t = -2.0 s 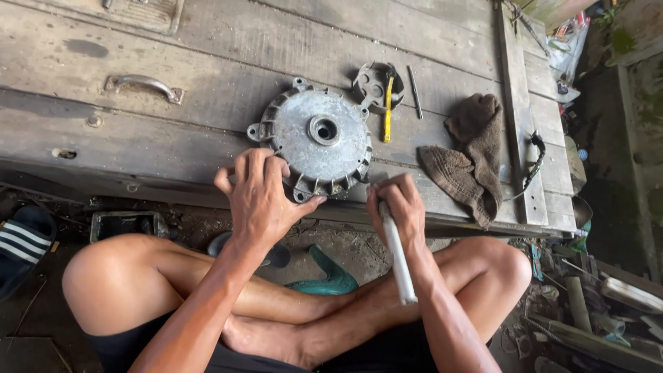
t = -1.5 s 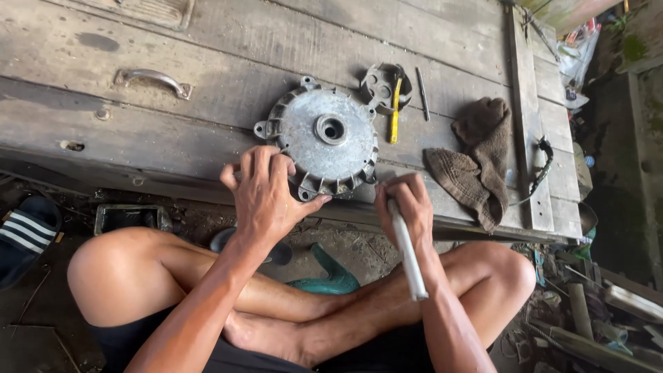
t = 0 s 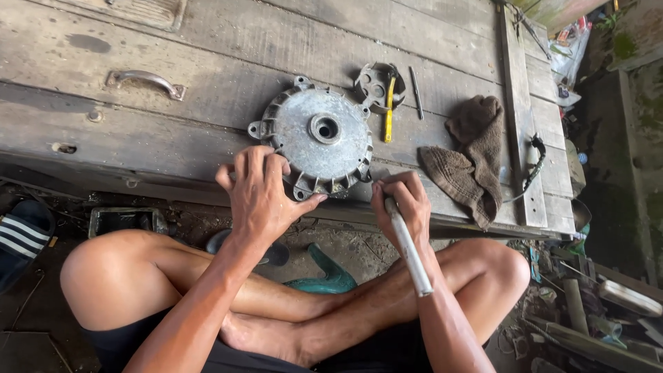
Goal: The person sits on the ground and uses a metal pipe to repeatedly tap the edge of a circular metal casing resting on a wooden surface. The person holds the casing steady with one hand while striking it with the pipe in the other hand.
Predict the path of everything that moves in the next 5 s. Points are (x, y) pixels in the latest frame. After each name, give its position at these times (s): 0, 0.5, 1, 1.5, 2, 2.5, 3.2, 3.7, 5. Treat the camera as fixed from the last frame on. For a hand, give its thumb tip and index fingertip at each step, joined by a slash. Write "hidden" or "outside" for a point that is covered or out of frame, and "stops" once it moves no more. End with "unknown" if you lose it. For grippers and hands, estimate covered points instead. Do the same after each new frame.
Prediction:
metal pipe with flat scraper blade: (402, 234) (400, 238) (411, 238) (429, 222) (429, 223) (428, 222) (413, 231) (407, 230) (399, 238)
left hand: (318, 201)/(286, 177) (318, 201)/(286, 177) (317, 200)/(286, 177) (318, 200)/(285, 178) (317, 202)/(284, 179) (315, 200)/(285, 178) (316, 199)/(285, 177) (316, 199)/(285, 177) (284, 181)/(259, 148)
right hand: (377, 185)/(383, 196) (372, 192)/(379, 199) (377, 197)/(380, 200) (381, 191)/(381, 194) (382, 191)/(382, 194) (383, 189)/(382, 193) (377, 190)/(378, 190) (374, 190)/(375, 190) (361, 212)/(366, 205)

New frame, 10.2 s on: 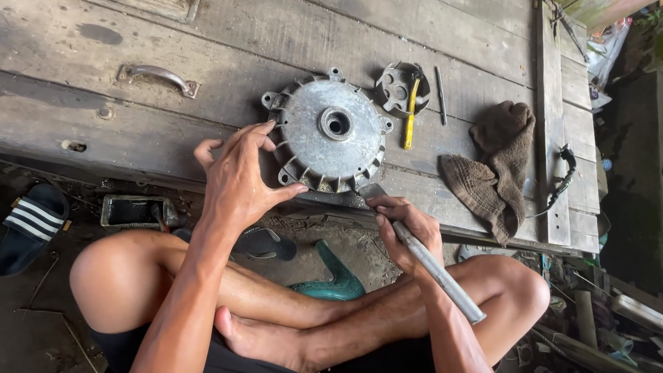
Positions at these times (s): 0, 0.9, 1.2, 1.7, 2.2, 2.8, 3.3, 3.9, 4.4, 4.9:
metal pipe with flat scraper blade: (422, 254) (427, 258) (428, 252) (434, 250) (430, 249) (425, 248) (419, 253) (418, 250) (446, 186) (424, 218)
right hand: (380, 215)/(381, 219) (385, 223)/(387, 224) (382, 219)/(383, 221) (383, 218)/(385, 220) (382, 218)/(383, 219) (380, 214)/(381, 216) (377, 218)/(378, 218) (378, 209)/(382, 205) (396, 192)/(393, 188) (378, 196)/(377, 193)

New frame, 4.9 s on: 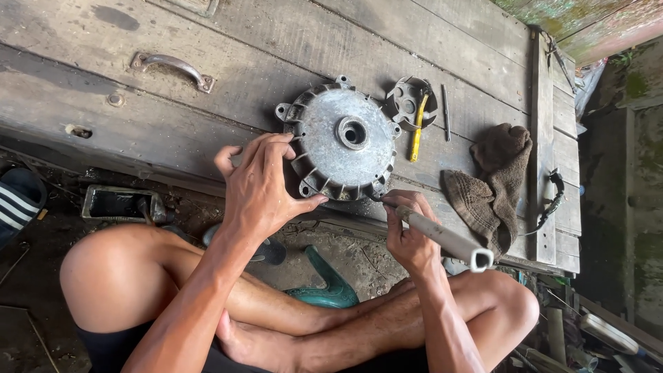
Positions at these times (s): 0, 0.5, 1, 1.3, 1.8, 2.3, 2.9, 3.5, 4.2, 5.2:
round finned metal casing: (342, 141) (340, 140) (339, 140) (340, 139) (340, 139) (340, 139) (340, 138) (341, 142) (348, 151) (359, 158)
metal pipe with flat scraper blade: (432, 230) (429, 241) (413, 251) (410, 254) (410, 251) (415, 247) (401, 267) (484, 237) outside (450, 179)
left hand: (318, 197)/(291, 159) (320, 195)/(293, 158) (317, 193)/(292, 159) (317, 194)/(292, 158) (318, 195)/(292, 159) (318, 194)/(292, 159) (319, 195)/(294, 158) (318, 197)/(293, 157) (313, 204)/(289, 159) (337, 223)/(293, 184)
right hand: (388, 205)/(386, 203) (390, 201)/(385, 201) (396, 207)/(383, 203) (397, 211)/(384, 204) (401, 211)/(388, 204) (401, 208)/(390, 201) (384, 225)/(380, 206) (437, 193)/(426, 189) (566, 308)/(566, 297) (395, 203)/(401, 215)

